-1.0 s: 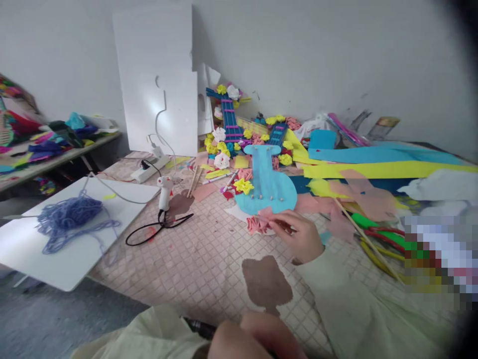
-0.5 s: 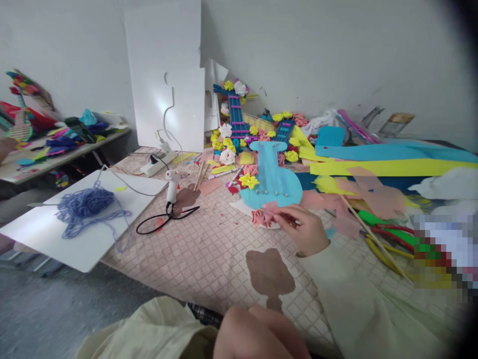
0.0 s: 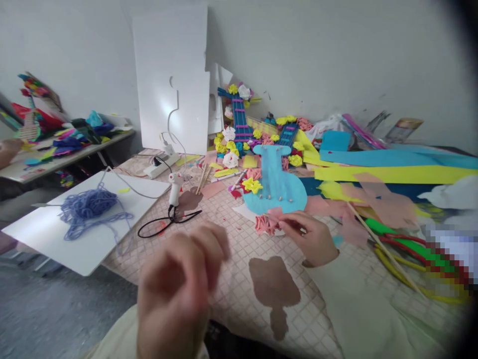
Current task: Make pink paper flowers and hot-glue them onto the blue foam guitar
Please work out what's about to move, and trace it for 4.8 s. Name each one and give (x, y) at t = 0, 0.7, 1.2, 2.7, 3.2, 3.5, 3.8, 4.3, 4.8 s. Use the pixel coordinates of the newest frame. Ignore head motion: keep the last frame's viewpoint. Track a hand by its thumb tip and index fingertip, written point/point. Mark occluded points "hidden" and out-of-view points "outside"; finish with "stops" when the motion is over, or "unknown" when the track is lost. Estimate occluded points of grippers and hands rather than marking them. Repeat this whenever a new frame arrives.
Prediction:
white hot glue gun: (175, 188) (173, 187) (239, 263) (251, 268) (252, 270) (252, 268) (249, 266) (247, 263) (166, 188)

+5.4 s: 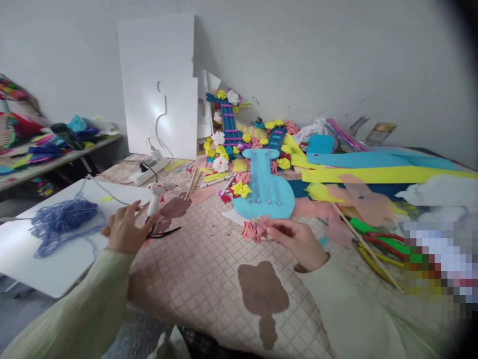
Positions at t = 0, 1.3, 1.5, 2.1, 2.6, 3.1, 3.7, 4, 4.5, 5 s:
pink paper flower: (254, 229) (253, 229) (252, 229) (253, 227) (253, 227) (250, 224) (247, 220) (247, 222) (247, 221) (244, 216)
short wooden stick: hidden (262, 226) (261, 227) (262, 226) (261, 226) (265, 229) (263, 227) (263, 227) (269, 235) (296, 219)
left hand: (159, 213)/(147, 203) (260, 235)/(262, 230) (259, 233)/(261, 231) (256, 232)/(257, 221) (256, 233)/(257, 222) (258, 230)/(256, 229) (254, 225)/(254, 227) (254, 227)/(255, 227) (253, 225)/(255, 224) (247, 218)/(250, 217)
right hand: (268, 229)/(266, 230) (267, 230)/(266, 229) (267, 230)/(266, 229) (265, 233)/(269, 229) (265, 234)/(269, 231) (264, 233)/(265, 231) (267, 229)/(263, 229) (267, 231)/(265, 232) (268, 234)/(262, 240) (278, 222)/(277, 215)

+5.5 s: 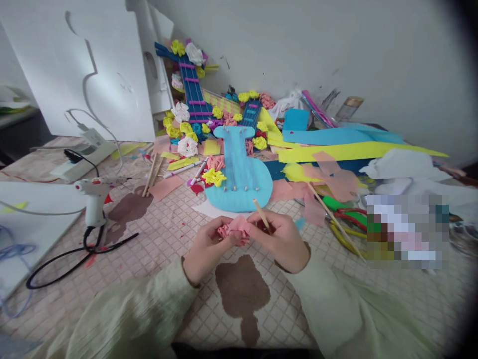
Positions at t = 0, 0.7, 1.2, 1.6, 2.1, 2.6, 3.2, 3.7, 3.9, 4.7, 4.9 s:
pink paper flower: (235, 231) (237, 236) (232, 240) (231, 244) (229, 247) (231, 249) (235, 245) (235, 246) (234, 243) (231, 236) (230, 237)
short wooden stick: (261, 214) (255, 216) (247, 210) (234, 226) stops
left hand: (242, 232)/(241, 232) (236, 227)/(241, 229) (234, 224)/(236, 231) (237, 231)/(241, 229) (236, 229)/(240, 231) (238, 231)/(241, 232) (241, 236)/(243, 237) (237, 234)/(243, 235) (236, 234)/(241, 232) (241, 243)/(240, 229) (239, 243)/(239, 230)
right hand: (248, 226)/(250, 232) (244, 230)/(245, 233) (251, 221)/(248, 231) (245, 228)/(238, 228) (249, 229)/(235, 228) (244, 228)/(237, 228) (246, 227)/(239, 228) stops

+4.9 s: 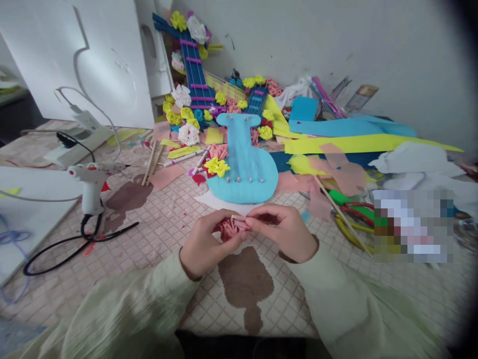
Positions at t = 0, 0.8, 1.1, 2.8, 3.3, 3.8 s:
pink paper flower: (234, 228) (237, 222) (235, 222) (242, 218) stops
pink paper square: hidden hidden hidden (104, 245) (104, 245) (128, 205)
left hand: (244, 235)/(243, 221) (232, 221)/(236, 214) (227, 212)/(229, 212) unknown
right hand: (248, 221)/(247, 220) (252, 219)/(247, 219) (251, 219)/(248, 219) (257, 213)/(256, 214) stops

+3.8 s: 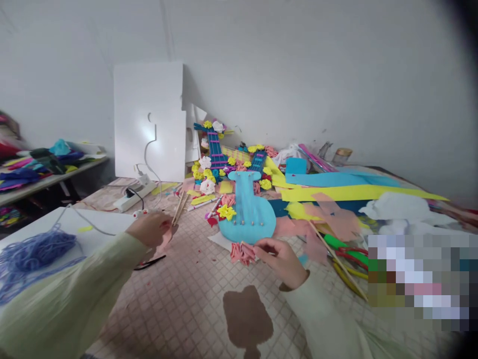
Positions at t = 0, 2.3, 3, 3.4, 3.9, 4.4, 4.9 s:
white hot glue gun: (140, 214) (140, 214) (140, 214) (140, 214) (140, 214) (140, 214) (139, 227)
pink paper flower: (243, 253) hidden (250, 245) (250, 245) (250, 244) (250, 246) (247, 248)
pink paper square: (167, 238) hidden hidden outside (201, 285) (188, 237) (188, 237)

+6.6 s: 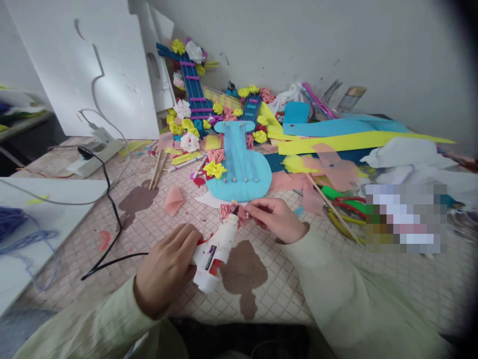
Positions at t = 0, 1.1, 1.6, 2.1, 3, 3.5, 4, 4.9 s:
white hot glue gun: (215, 251) (216, 254) (219, 254) (219, 256) (184, 245) (102, 181) (92, 192) (94, 194)
left hand: (190, 252)/(202, 252) (190, 250)/(200, 253) (185, 257)/(201, 255) (181, 259)/(199, 253) (184, 248)/(190, 239) (117, 184)/(109, 196) (100, 196)/(86, 196) (244, 223)/(243, 215)

